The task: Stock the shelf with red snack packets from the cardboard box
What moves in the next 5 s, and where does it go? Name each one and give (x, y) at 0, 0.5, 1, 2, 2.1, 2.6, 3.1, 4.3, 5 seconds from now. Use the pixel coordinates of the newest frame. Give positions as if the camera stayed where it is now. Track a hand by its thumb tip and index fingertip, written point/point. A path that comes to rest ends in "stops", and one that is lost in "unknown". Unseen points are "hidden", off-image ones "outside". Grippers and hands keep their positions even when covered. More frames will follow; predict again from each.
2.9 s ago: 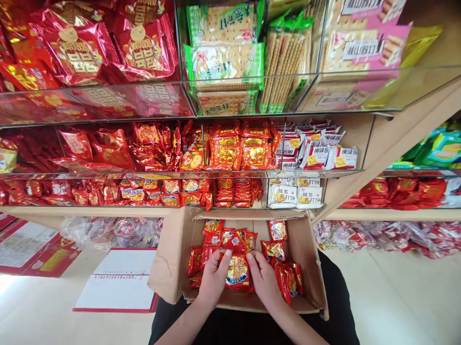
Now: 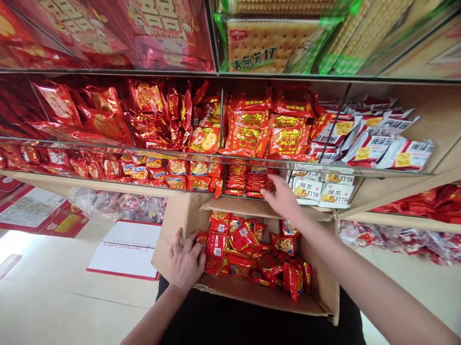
red snack packet with gold lettering: (242, 238) (240, 238) (239, 239) (251, 256) (260, 234) (235, 175) (234, 175) (240, 178) (240, 178)
red snack packet with gold lettering: (217, 244) (217, 244) (217, 244) (217, 244) (217, 244) (217, 244) (217, 244) (233, 259) (247, 245)
left hand: (201, 250)/(205, 247) (202, 253)/(208, 246) (235, 244)/(231, 238) (239, 248)/(241, 246) (233, 248)/(233, 242) (193, 255)/(196, 245) (197, 257)/(201, 247) (226, 255)/(222, 237) (224, 251)/(224, 236)
right hand: (263, 190)/(263, 182) (253, 243)/(253, 249) (243, 246)/(242, 246) (254, 260)/(253, 250) (262, 240)/(261, 232) (242, 174)/(241, 170) (241, 174)/(242, 175) (240, 280)/(237, 286) (255, 249)/(253, 239)

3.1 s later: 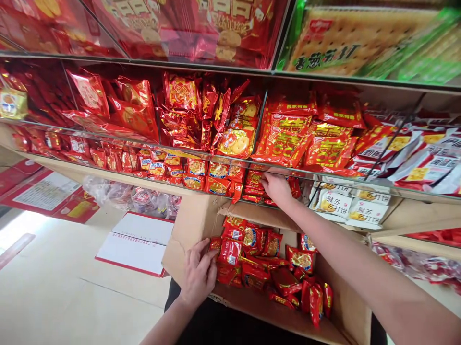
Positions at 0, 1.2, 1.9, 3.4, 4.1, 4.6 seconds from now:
red snack packet with gold lettering: (256, 179) (268, 184) (268, 184) hidden hidden hidden
red snack packet with gold lettering: (230, 251) (258, 272) (275, 260) (263, 182) stops
red snack packet with gold lettering: hidden hidden hidden hidden (256, 276) (265, 278)
left hand: (212, 262)/(217, 252) (251, 267)/(243, 245) (249, 263)/(246, 245) (207, 250)/(210, 235) (247, 246)/(247, 259) (254, 246)/(248, 264)
right hand: (262, 178)/(262, 179) (264, 297)/(261, 303) (284, 264)/(278, 252) (221, 261)/(211, 241) (266, 260)/(264, 265) (273, 258)/(270, 261)

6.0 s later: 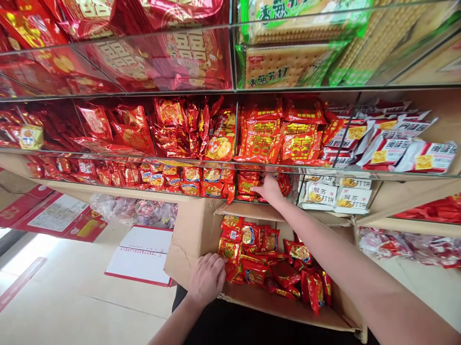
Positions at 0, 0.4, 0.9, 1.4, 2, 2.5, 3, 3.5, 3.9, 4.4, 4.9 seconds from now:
red snack packet with gold lettering: (233, 271) (235, 273) (239, 258) (251, 256) (261, 277) (247, 190) stops
red snack packet with blue label: hidden hidden hidden hidden hidden (252, 272) (252, 272) (252, 272) (252, 272) (251, 268) (266, 266)
left hand: (222, 266)/(226, 265) (232, 279)/(233, 271) (230, 250)/(234, 254) (245, 247)/(244, 234) (258, 282)/(251, 250) (211, 255)/(209, 243) (217, 262)/(222, 254) (218, 263)/(224, 256) (219, 264)/(224, 258) (231, 268)/(236, 258) (255, 261)/(256, 254)
right hand: (251, 188)/(259, 177) (261, 226)/(258, 227) (258, 262)/(256, 249) (267, 287)/(259, 278) (265, 272)/(258, 259) (254, 189)/(255, 186) (255, 192)/(260, 183) (254, 189)/(256, 179) (256, 192)/(259, 179) (258, 274)/(258, 259) (278, 264)/(277, 268)

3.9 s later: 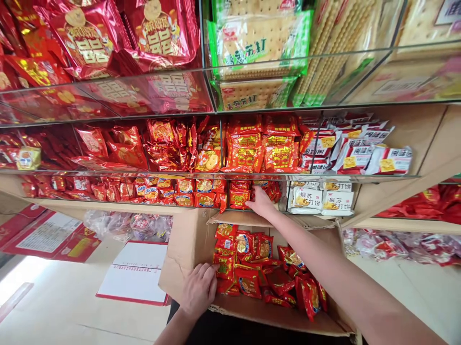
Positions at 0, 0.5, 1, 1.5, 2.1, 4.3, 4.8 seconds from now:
red snack packet with blue label: (248, 282) (247, 278) (259, 274) (264, 272) (266, 236) (262, 186) (262, 186)
left hand: (214, 275)/(219, 269) (226, 279)/(232, 269) (248, 270)/(249, 263) (263, 290)/(261, 276) (239, 259)/(238, 252) (226, 269)/(224, 269) (230, 271)/(227, 269)
right hand: (248, 201)/(250, 187) (253, 284)/(254, 268) (270, 272)/(271, 276) (280, 261)/(281, 261) (270, 254)/(263, 238) (265, 196)/(271, 201) (306, 265)/(304, 262)

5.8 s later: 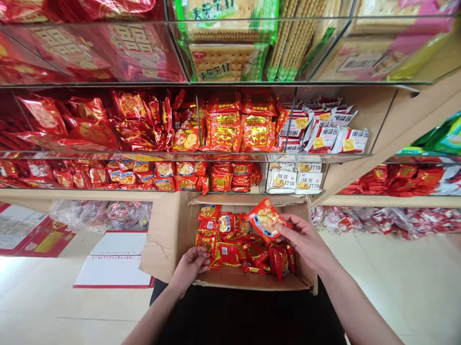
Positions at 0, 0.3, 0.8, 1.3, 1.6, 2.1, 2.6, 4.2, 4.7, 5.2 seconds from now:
red snack packet with blue label: (267, 220) (265, 182) (256, 184) (254, 182) (254, 180) (253, 177) (256, 184) hidden (254, 178) (251, 178)
right hand: (277, 222)/(275, 216) (265, 182)/(270, 177) (256, 188)/(258, 181) (258, 185)/(258, 183) (259, 186)/(258, 188) (252, 184)/(254, 173) (254, 182)/(257, 177) unknown

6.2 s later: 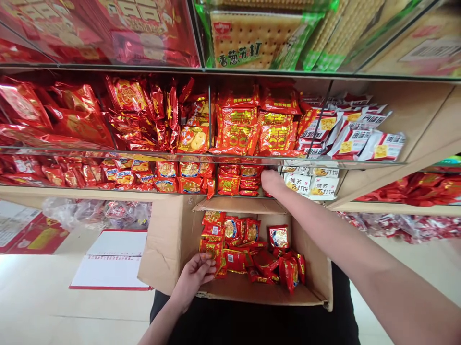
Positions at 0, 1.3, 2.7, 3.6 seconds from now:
red snack packet with blue label: (235, 261) (228, 261) (239, 253) (235, 250)
left hand: (213, 259)/(212, 258) (226, 257)/(221, 251) (236, 253)/(234, 246) (226, 254)/(226, 247)
right hand: (262, 181)/(263, 178) (266, 185)/(262, 184) (268, 215)/(261, 209) (261, 208)/(257, 208)

